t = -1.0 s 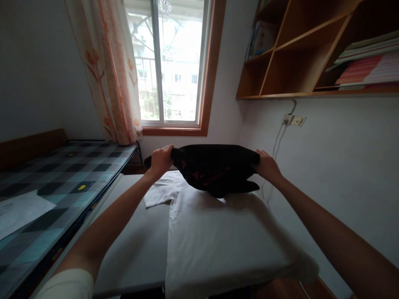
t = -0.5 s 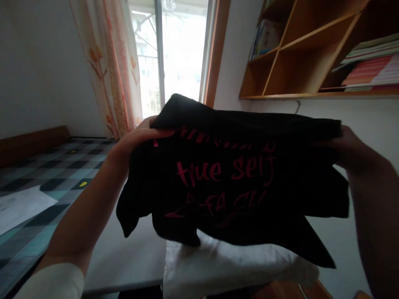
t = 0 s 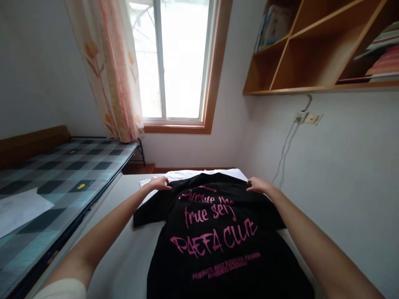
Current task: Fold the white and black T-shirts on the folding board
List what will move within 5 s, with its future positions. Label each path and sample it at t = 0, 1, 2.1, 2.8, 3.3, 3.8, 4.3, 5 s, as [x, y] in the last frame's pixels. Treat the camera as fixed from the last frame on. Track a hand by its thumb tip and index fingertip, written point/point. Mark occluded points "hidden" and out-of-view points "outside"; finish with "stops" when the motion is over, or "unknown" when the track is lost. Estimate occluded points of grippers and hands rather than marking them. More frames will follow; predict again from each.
black T-shirt with pink lettering: [215, 231] [211, 222] [208, 212] [214, 215] stops
white T-shirt: [187, 174] [187, 174] [187, 174] [187, 174] [187, 174] [187, 174] [187, 174] [263, 204]
left hand: [172, 188]/[169, 186] [180, 183]/[173, 186] [160, 168]/[155, 169] [141, 180]/[137, 178] [173, 183]/[172, 178] [171, 183]/[172, 178] [171, 184]/[171, 179] [198, 194]/[195, 183]
right hand: [246, 189]/[247, 185] [250, 173]/[253, 171] [226, 167]/[228, 162] [244, 184]/[247, 184] [239, 186]/[242, 187] [238, 168]/[239, 164] [232, 187]/[234, 181] [231, 195]/[233, 187]

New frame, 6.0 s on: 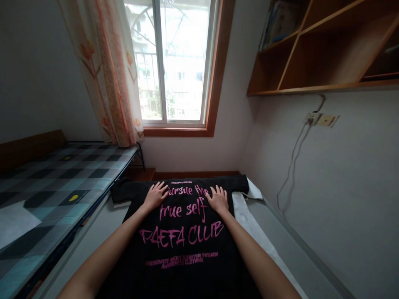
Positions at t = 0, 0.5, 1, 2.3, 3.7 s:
black T-shirt with pink lettering: [182, 228] [182, 231] [183, 231] [194, 254] [195, 260]
white T-shirt: [251, 228] [258, 242] hidden outside outside
left hand: [169, 193]/[169, 186] [151, 218]/[153, 208] [146, 223]/[149, 212] [125, 239]/[126, 230] [136, 238]/[135, 223]
right hand: [206, 193]/[211, 188] [246, 188]/[250, 190] unknown

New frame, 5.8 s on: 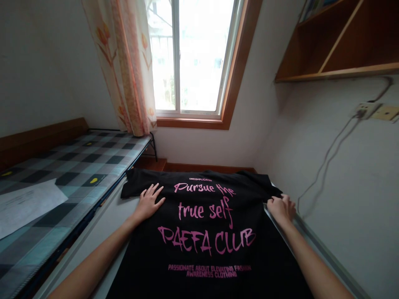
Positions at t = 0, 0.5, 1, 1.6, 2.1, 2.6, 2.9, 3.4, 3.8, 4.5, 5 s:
black T-shirt with pink lettering: [206, 233] [206, 233] [204, 252] [201, 256] [201, 247] [201, 240] [201, 242] [204, 237] [205, 236] [203, 239] [204, 239]
white T-shirt: hidden [279, 203] [296, 231] [281, 200] [305, 236] stops
left hand: [163, 199]/[163, 188] [190, 203]/[189, 187] [185, 222]/[186, 204] [177, 200]/[177, 192] [169, 180]/[166, 174] [169, 184]/[171, 185] [162, 191]/[161, 188] [168, 173]/[165, 174] [166, 173]/[160, 175] [169, 187]/[168, 184] [179, 193]/[180, 185]

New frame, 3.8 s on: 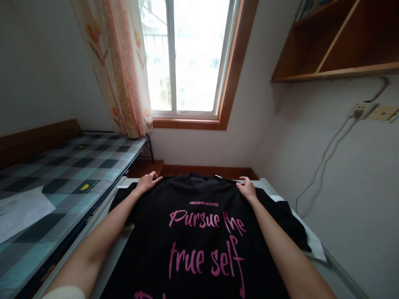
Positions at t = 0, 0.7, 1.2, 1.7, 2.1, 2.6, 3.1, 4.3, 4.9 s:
black T-shirt with pink lettering: [204, 244] [203, 249] [204, 249] [203, 251] [195, 240] [193, 238] [194, 247] [190, 240] [190, 241]
white T-shirt: [315, 244] [315, 244] [315, 244] [321, 260] [292, 228] [278, 216] [287, 226] [301, 247] [309, 258]
left hand: [162, 178]/[156, 179] [166, 193]/[165, 190] [177, 199]/[177, 190] [187, 207]/[183, 192] [181, 195]/[177, 183] [177, 185]/[175, 179] [178, 197]/[175, 187] [183, 192]/[182, 181] [175, 223]/[168, 205]
right hand: [239, 183]/[239, 179] [284, 200]/[283, 198] [292, 202]/[293, 200] [239, 217]/[241, 203] [227, 202]/[230, 190] [224, 193]/[227, 184] [236, 197]/[235, 192] [229, 209]/[226, 196] [229, 207]/[228, 196]

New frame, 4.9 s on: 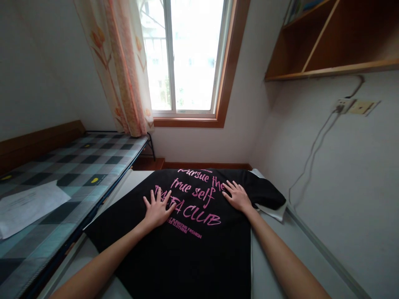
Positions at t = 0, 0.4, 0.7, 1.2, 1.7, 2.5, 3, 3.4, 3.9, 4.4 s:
black T-shirt with pink lettering: [189, 220] [182, 216] [179, 222] [181, 219] [191, 218] [196, 224] [194, 200] [194, 199] [195, 196] [195, 195]
white T-shirt: [273, 213] [274, 244] [237, 176] [246, 260] [267, 201] [277, 215] [217, 262] [219, 256] [213, 251] [211, 250]
left hand: [176, 205]/[170, 191] [165, 193]/[167, 183] [158, 189]/[161, 181] [158, 193]/[153, 183] [175, 183]/[174, 174] [168, 203]/[165, 191] [169, 178]/[166, 171] [165, 183]/[165, 178] [153, 192]/[152, 183] [153, 191]/[152, 181]
right hand: [223, 193]/[223, 184] [214, 205]/[220, 194] [202, 225]/[211, 210] [206, 188]/[205, 180] [224, 199]/[225, 189] [227, 209]/[230, 197] [215, 182]/[218, 175] [217, 183]/[218, 177] [233, 197]/[232, 187] [234, 197]/[232, 189]

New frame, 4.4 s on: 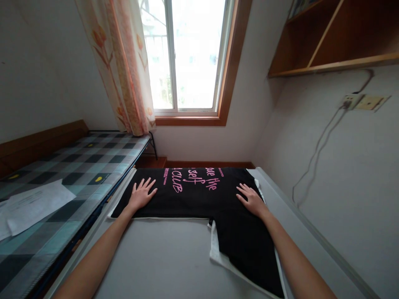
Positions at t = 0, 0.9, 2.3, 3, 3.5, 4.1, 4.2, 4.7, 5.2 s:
white T-shirt: [215, 248] [214, 248] [213, 241] [212, 240] [212, 246] [212, 243] stops
left hand: [156, 190]/[155, 180] [156, 190]/[155, 180] [157, 186]/[156, 178] [162, 186]/[160, 177] [160, 190]/[159, 181] [187, 193]/[189, 186] [192, 192]/[194, 185] [195, 190]/[196, 183] [195, 190]/[195, 183]
right hand: [237, 195]/[235, 187] [237, 195]/[236, 188] [235, 191]/[234, 185] [233, 193]/[233, 183] [234, 197]/[233, 187] [244, 195]/[240, 191] [244, 195]/[240, 191] [244, 192]/[242, 186] [246, 194]/[243, 190]

